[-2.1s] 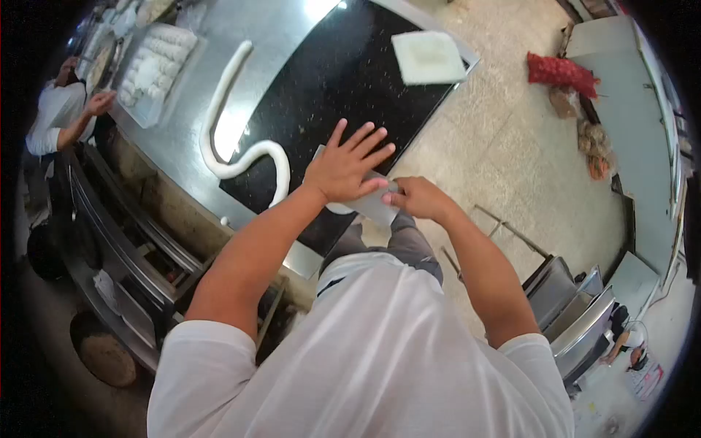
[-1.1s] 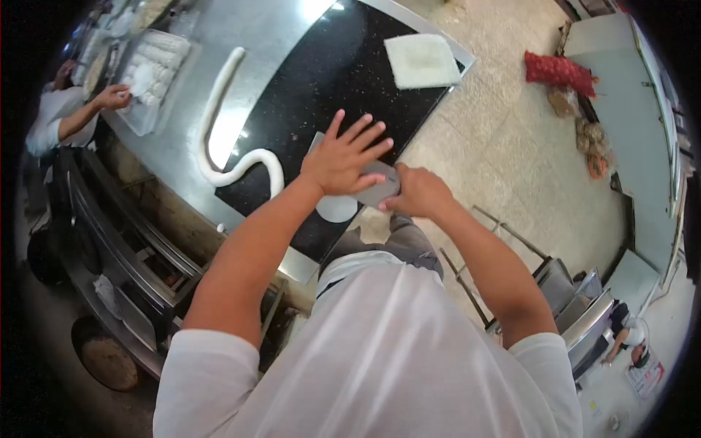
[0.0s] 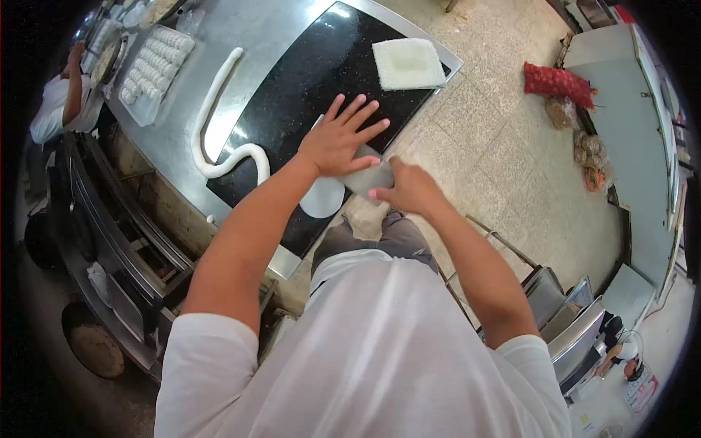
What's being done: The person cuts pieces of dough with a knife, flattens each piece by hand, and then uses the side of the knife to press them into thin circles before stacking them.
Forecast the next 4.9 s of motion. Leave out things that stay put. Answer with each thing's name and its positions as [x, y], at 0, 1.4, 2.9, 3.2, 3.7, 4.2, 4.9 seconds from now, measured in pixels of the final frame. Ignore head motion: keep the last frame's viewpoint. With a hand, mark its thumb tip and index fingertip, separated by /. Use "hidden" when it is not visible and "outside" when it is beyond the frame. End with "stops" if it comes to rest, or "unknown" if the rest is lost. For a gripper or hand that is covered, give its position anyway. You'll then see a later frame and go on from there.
steel cleaver with black handle: [367, 175] [338, 202] [279, 213] [358, 224] [416, 92] [351, 198] [351, 209]
white dough piece / round wrapper: [322, 196] [307, 197] [329, 26] stops
white dough piece / round wrapper: hidden hidden [233, 220] [250, 217] [280, 211] [313, 205] [313, 205]
left hand: [378, 157]/[386, 119] [312, 181]/[306, 163] [257, 211]/[250, 206] [300, 224]/[291, 223] [354, 171]/[347, 135] [352, 184]/[355, 147] [357, 199]/[373, 164]
right hand: [377, 194]/[397, 172] [361, 214]/[367, 196] [313, 240]/[314, 233] [383, 248]/[391, 244] [421, 108]/[418, 117] [360, 201]/[380, 198] [361, 224]/[381, 206]

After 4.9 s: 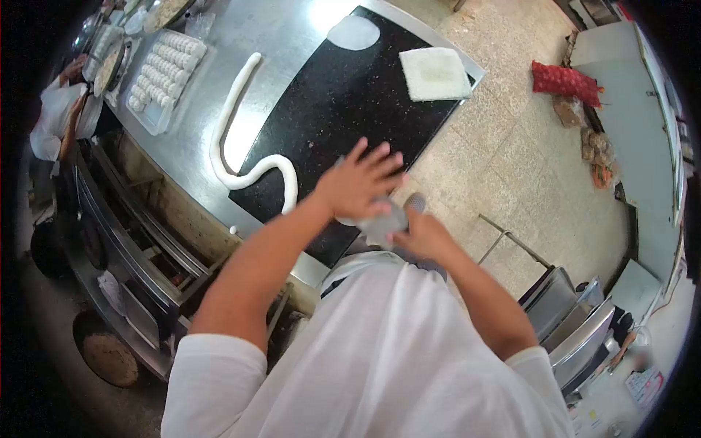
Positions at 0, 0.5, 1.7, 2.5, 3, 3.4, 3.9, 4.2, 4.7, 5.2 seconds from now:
steel cleaver with black handle: [380, 219] [380, 222] [397, 238] [386, 202] [467, 104] [396, 158] [319, 243] [403, 223] [422, 129] [372, 198]
white dough piece / round wrapper: [348, 219] [348, 219] [348, 219] [368, 139] [356, 42] stops
white dough piece / round wrapper: hidden hidden hidden hidden hidden hidden [264, 241] [280, 235] [308, 226] [338, 216]
left hand: [387, 210]/[403, 175] [387, 210]/[402, 179] [387, 192]/[359, 188] [355, 120]/[350, 100] [305, 141]/[289, 133] [288, 207]/[275, 203] [274, 230]/[267, 228] [348, 226]/[341, 202] [379, 183]/[370, 145] [389, 182]/[401, 147]
right hand: [390, 233]/[408, 215] [389, 239]/[407, 220] [403, 268]/[422, 248] [418, 217]/[422, 200] [469, 135]/[465, 134] [411, 192]/[412, 192] [355, 256]/[356, 246] [427, 254]/[431, 254] [430, 152]/[430, 162] [380, 214]/[394, 210]

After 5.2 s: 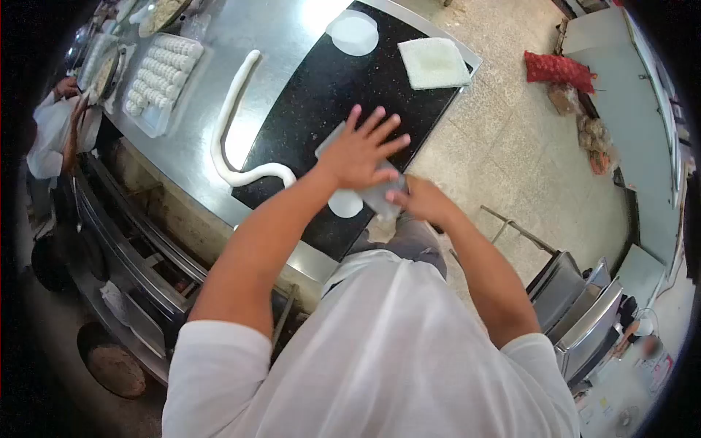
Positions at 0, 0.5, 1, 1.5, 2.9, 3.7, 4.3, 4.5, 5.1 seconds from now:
steel cleaver with black handle: [378, 188] [377, 209] [380, 212] [385, 210] [407, 233] [398, 200] [472, 133] [479, 111] [385, 163]
white dough piece / round wrapper: [345, 203] [345, 203] [345, 203] [345, 203] [350, 196] [373, 189] [372, 45] [349, 36] [349, 36]
left hand: [395, 171]/[405, 135] [387, 198]/[403, 167] [391, 199]/[405, 166] [393, 192]/[403, 158] [355, 182]/[343, 173] [356, 188]/[336, 166] [349, 31]/[340, 24] [328, 57]/[318, 49] [287, 222]/[263, 216]
right hand: [387, 204]/[400, 200] [385, 230]/[404, 206] [391, 230]/[408, 203] [395, 227]/[411, 200] [418, 261]/[433, 251] [405, 199]/[403, 181] [495, 159]/[502, 153] [501, 145]/[503, 144] [402, 192]/[403, 192]

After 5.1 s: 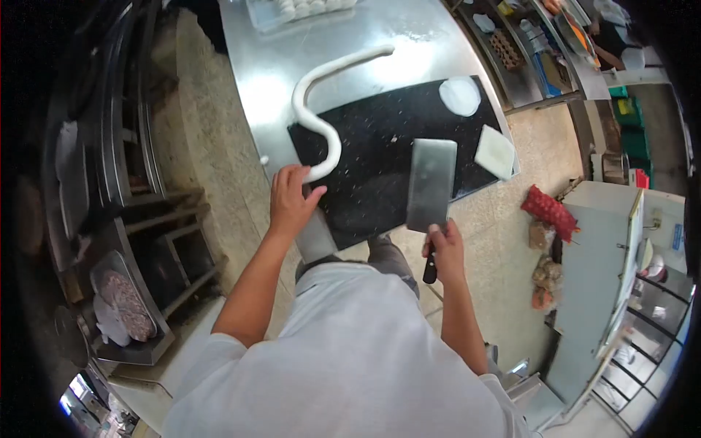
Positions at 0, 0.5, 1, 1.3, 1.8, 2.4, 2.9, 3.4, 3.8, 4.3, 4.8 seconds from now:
steel cleaver with black handle: [432, 195] [388, 196] [343, 206] [369, 234] [508, 176] [399, 226] [404, 215] [409, 215] [407, 232] [416, 241] [407, 228]
white dough piece / round wrapper: hidden hidden [322, 174] [305, 184] [346, 195] [390, 208] stops
left hand: [321, 186]/[307, 166] [350, 175]/[343, 154] [328, 176]/[324, 168] [324, 180]/[317, 173] [419, 216]/[433, 189] [413, 223]/[434, 201] [416, 215]/[440, 200] [420, 215]/[441, 197] [420, 237]/[440, 220] [426, 244]/[445, 225] [422, 229]/[442, 207]
right hand: [431, 223]/[430, 224] [398, 235]/[403, 239] [368, 232]/[373, 230] [393, 263]/[398, 258] [501, 192]/[491, 195] [406, 231]/[407, 233] [403, 227]/[418, 216] [408, 234]/[427, 225] [399, 252]/[418, 247] [409, 257]/[425, 251] [400, 246]/[417, 237]

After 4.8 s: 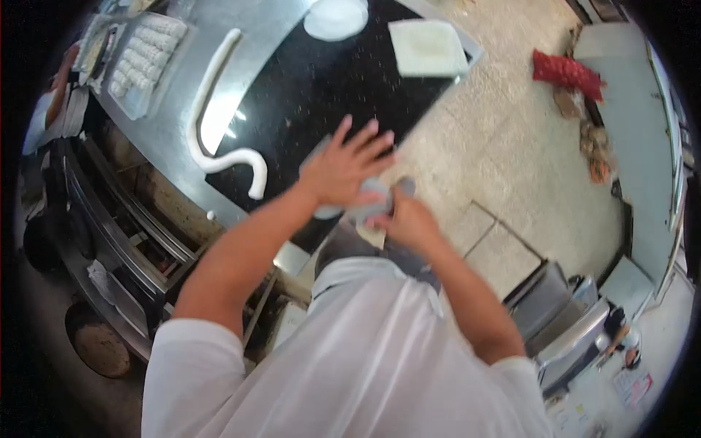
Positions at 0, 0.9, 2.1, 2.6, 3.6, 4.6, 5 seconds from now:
steel cleaver with black handle: [367, 198] [352, 154] [428, 96] [273, 226] [419, 110] [356, 185] [363, 179]
white dough piece / round wrapper: [324, 200] [313, 194] [334, 17] stops
white dough piece / round wrapper: hidden hidden hidden [245, 221] hidden [323, 199] [323, 199]
left hand: [381, 194]/[394, 155] [313, 177]/[308, 159] [270, 185]/[250, 177] [253, 211]/[245, 210] [366, 183]/[366, 141] [366, 172]/[385, 137] [373, 168]/[386, 131]
right hand: [372, 220]/[392, 195] [375, 194]/[390, 181] [428, 126]/[427, 127] [311, 245]/[313, 240] [428, 136]/[428, 147] [362, 207]/[386, 182] [374, 197]/[395, 173]

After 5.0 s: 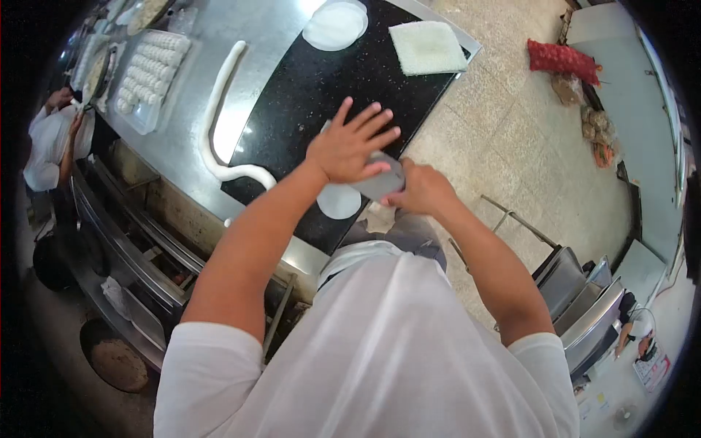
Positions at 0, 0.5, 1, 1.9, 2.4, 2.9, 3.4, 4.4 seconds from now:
steel cleaver with black handle: [377, 177] [389, 174] [393, 174] [391, 197] [369, 156] [404, 177] [436, 75] [370, 229]
white dough piece / round wrapper: [338, 199] [338, 199] [338, 199] [338, 199] [333, 195] [338, 70] [328, 34] [328, 34]
left hand: [386, 166]/[395, 130] [398, 162]/[409, 127] [404, 166]/[418, 128] [378, 151]/[358, 124] [335, 179]/[326, 164] [319, 51]/[306, 41] [279, 189]/[257, 184] [293, 215]/[286, 213]
right hand: [389, 195]/[407, 170] [401, 193]/[418, 167] [403, 191]/[420, 165] [390, 233]/[413, 213] [391, 193]/[406, 180] [440, 196]/[443, 180] [443, 97]/[439, 104] [400, 254]/[406, 247]

